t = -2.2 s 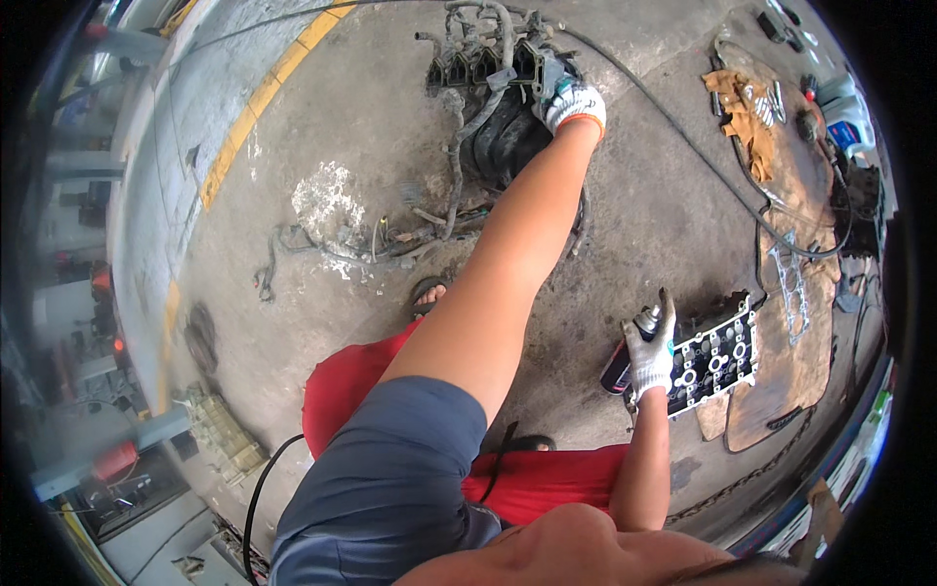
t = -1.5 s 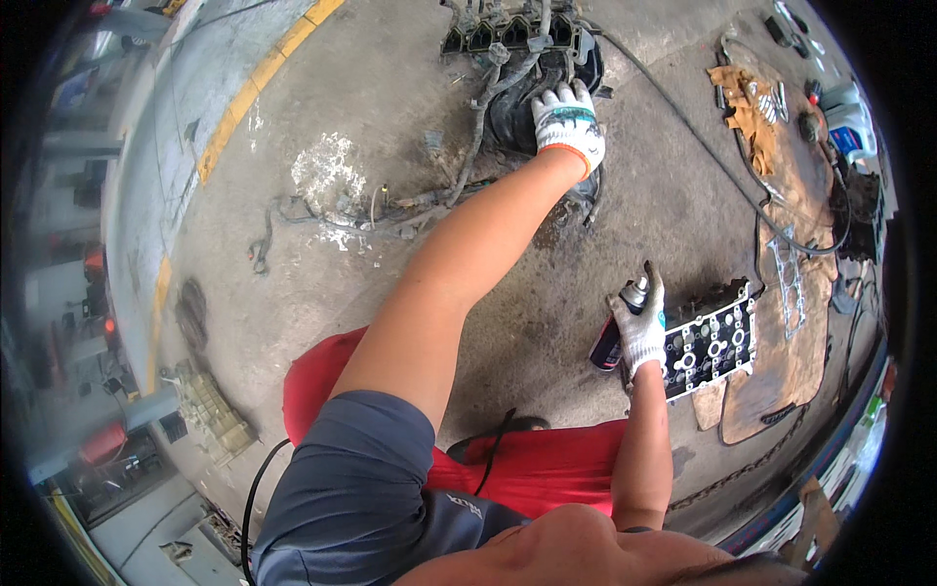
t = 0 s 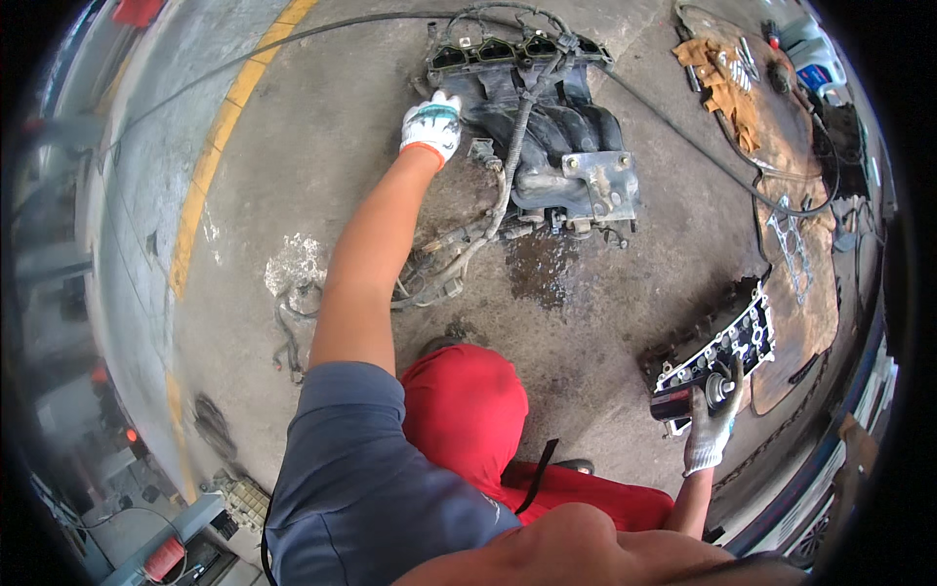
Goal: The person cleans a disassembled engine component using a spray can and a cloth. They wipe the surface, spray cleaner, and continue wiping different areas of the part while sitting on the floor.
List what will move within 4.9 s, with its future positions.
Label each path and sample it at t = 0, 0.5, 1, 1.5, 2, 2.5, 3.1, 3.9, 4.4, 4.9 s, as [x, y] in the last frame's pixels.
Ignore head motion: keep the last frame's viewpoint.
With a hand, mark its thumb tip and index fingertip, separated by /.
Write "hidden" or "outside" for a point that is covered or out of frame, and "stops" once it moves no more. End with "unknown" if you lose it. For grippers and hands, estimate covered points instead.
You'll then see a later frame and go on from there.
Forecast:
black intake manifold with hoses: [539, 129] [540, 126] [533, 123] [533, 122] [531, 124] [638, 192] [715, 286] [702, 312] [698, 300] [706, 298]
dark spray can: [688, 398] [679, 418] [672, 432] [665, 424] [617, 397] [617, 368] stops
left hand: [448, 117]/[454, 105] [442, 108]/[444, 100] [392, 133]/[377, 131] [462, 73]/[434, 55] [454, 79]/[429, 52] [589, 164]/[588, 80] [736, 341]/[792, 292] [731, 358]/[800, 355] [731, 355]/[797, 344] [746, 354]/[797, 334]
right hand: [695, 392]/[736, 357] [687, 416]/[730, 382] [687, 425]/[735, 390] [678, 418]/[727, 379] [612, 422]/[639, 370] [620, 406]/[629, 367] [764, 405]/[777, 391] [763, 389]/[776, 376] [761, 377]/[776, 369] [757, 385]/[788, 377]

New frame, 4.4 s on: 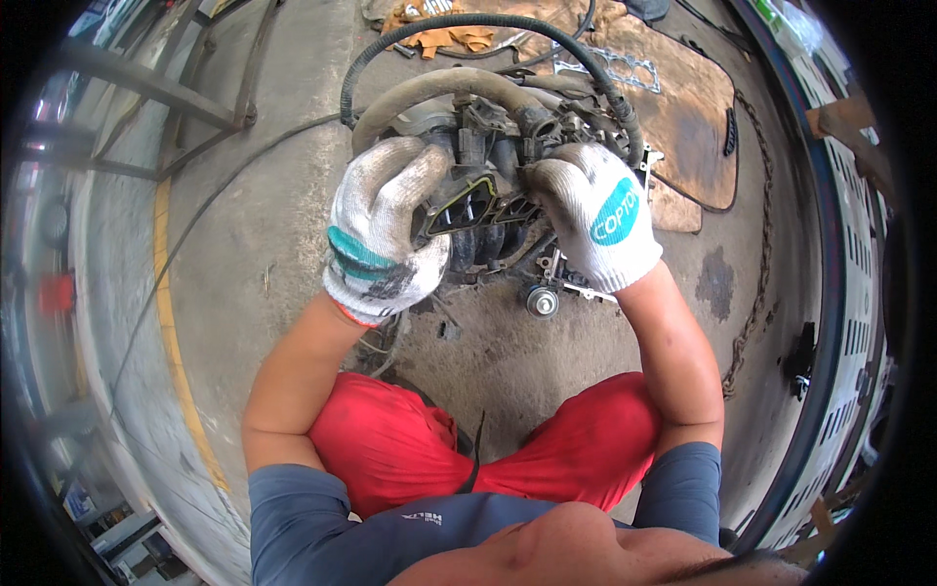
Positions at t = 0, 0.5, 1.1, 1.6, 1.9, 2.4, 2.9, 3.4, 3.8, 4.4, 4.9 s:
black intake manifold with hoses: [480, 202] [482, 194] [463, 190] [460, 184] [450, 181] [444, 177] [442, 176] [441, 173] [445, 172] [442, 178] [452, 178]
left hand: [438, 226]/[443, 155] [452, 209]/[428, 153] [430, 206]/[380, 147] [433, 213]/[376, 154] [417, 206]/[361, 154] [398, 202]/[342, 154] [397, 198]/[340, 152] [395, 196]/[334, 153] [395, 189]/[328, 146] [408, 193]/[343, 144] [403, 187]/[351, 137]
right hand: [544, 196]/[535, 176] [541, 206]/[545, 167] [537, 215]/[545, 160] [534, 220]/[532, 168] [533, 227]/[530, 181] [535, 229]/[533, 204] [532, 235]/[529, 214] [543, 214]/[540, 194] [561, 196]/[558, 188] [565, 217]/[573, 202] [556, 222]/[566, 209]

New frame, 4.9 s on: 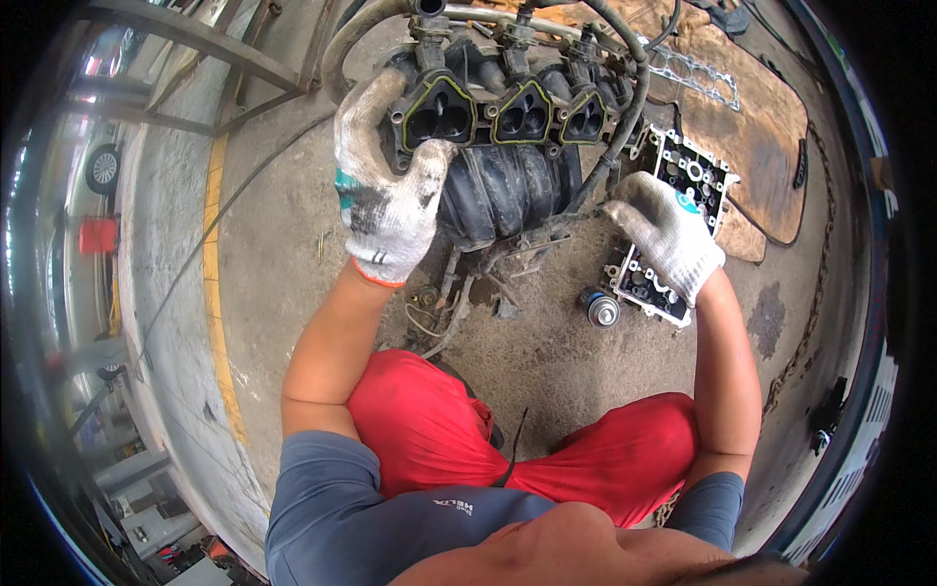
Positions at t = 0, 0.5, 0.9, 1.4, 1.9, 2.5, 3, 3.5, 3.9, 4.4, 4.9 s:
black intake manifold with hoses: [505, 146] [506, 139] [493, 81] [448, 71] [394, 148] [385, 130] [396, 135] [389, 146] [381, 165] [377, 173] [395, 161]
left hand: [441, 139]/[388, 80] [435, 127]/[399, 69] [420, 105]/[402, 56] [388, 95]/[361, 77] [306, 161]/[291, 153] [323, 154]/[314, 134] [329, 158]/[311, 141] [381, 152]/[336, 133] [400, 156]/[342, 125] [405, 159]/[351, 120] [419, 163]/[378, 112]
right hand: [614, 210]/[627, 200] [641, 181]/[636, 168] [457, 189]/[443, 142] [409, 205]/[400, 164] [470, 391]/[462, 362] [431, 203]/[406, 192] [508, 337]/[467, 303] [374, 122]/[341, 104] [344, 120]/[318, 121] [350, 115]/[332, 113] [375, 103]/[354, 102]

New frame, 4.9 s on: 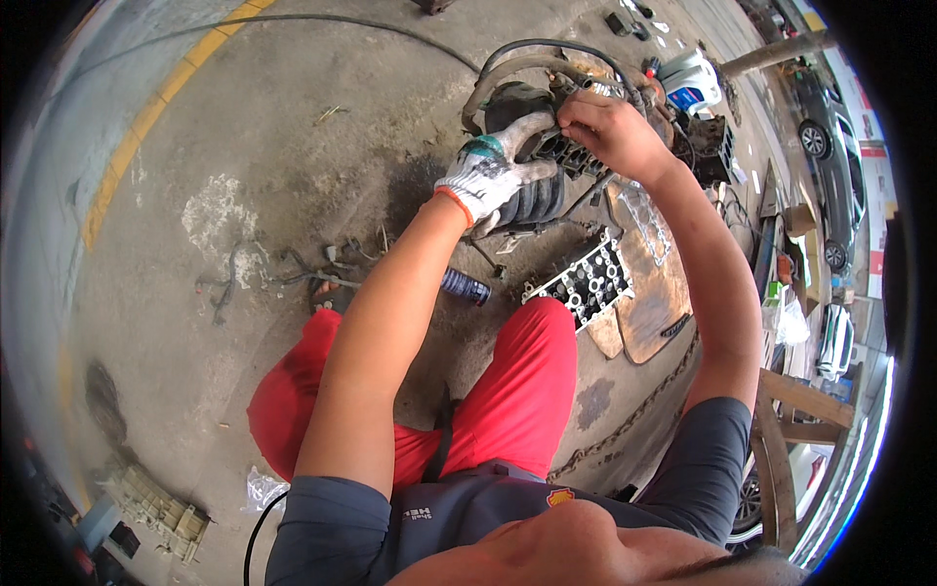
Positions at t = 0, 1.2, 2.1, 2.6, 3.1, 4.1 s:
left hand: [555, 172]/[546, 123] [561, 172]/[555, 119] [554, 168]/[549, 114] [558, 167]/[550, 111] [555, 168]/[543, 117] [547, 157]/[532, 103]
right hand: [569, 131]/[565, 120] [575, 137]/[576, 127] [576, 133]/[581, 130] [572, 133]/[579, 132] [570, 133]/[578, 128] [561, 138]/[564, 115]

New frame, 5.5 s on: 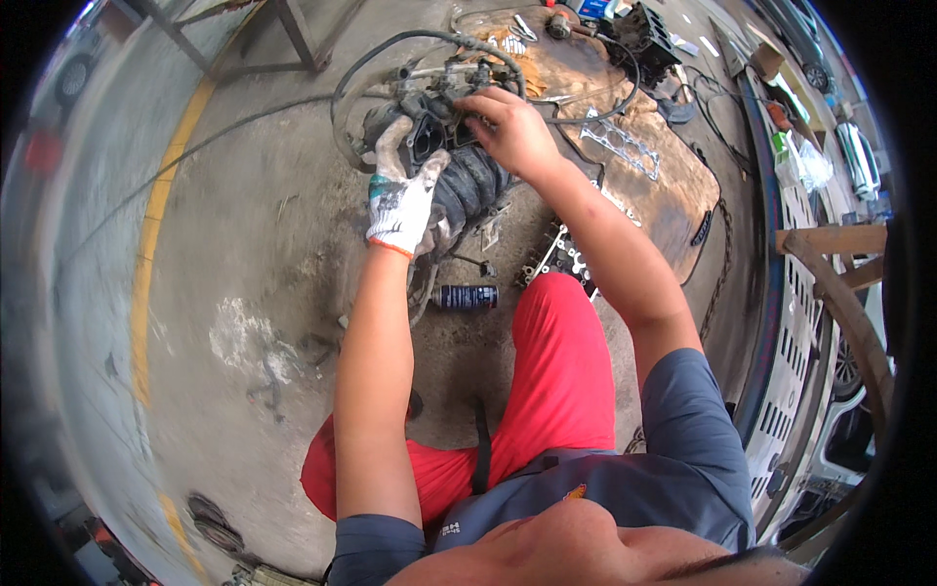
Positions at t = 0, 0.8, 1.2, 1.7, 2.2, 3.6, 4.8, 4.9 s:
left hand: [443, 156]/[405, 122] [452, 159]/[414, 119] [445, 159]/[408, 120] [458, 159]/[425, 119] [467, 162]/[434, 120] [456, 147]/[419, 114] stops
right hand: [472, 123]/[464, 108] [477, 114]/[472, 107] [475, 122]/[470, 110] [487, 116]/[486, 109] [493, 118]/[493, 110] [509, 130]/[514, 119] [478, 110]/[478, 102] [477, 111]/[477, 103]

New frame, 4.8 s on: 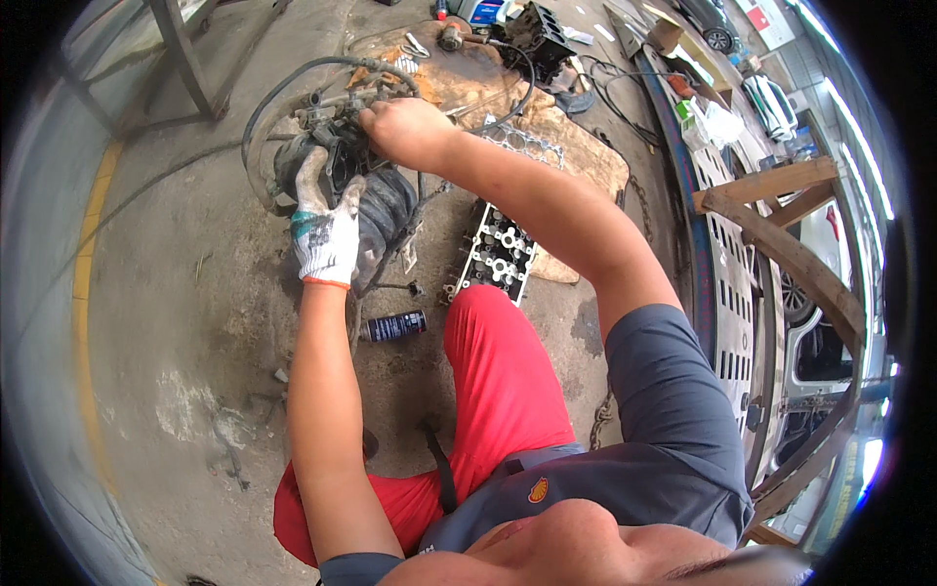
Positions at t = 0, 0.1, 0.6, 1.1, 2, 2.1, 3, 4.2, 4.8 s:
black intake manifold with hoses: [359, 176] [356, 175] [359, 173] [357, 176] [361, 180] [361, 181] [362, 174] [343, 164] [346, 165]
right hand: [378, 134]/[377, 127] [376, 135]/[376, 127] [372, 138]/[374, 127] [382, 152]/[386, 131] [408, 187]/[399, 155] [387, 161]/[374, 127] [401, 131]/[406, 141] [386, 113]/[391, 123] [395, 132]/[402, 139]

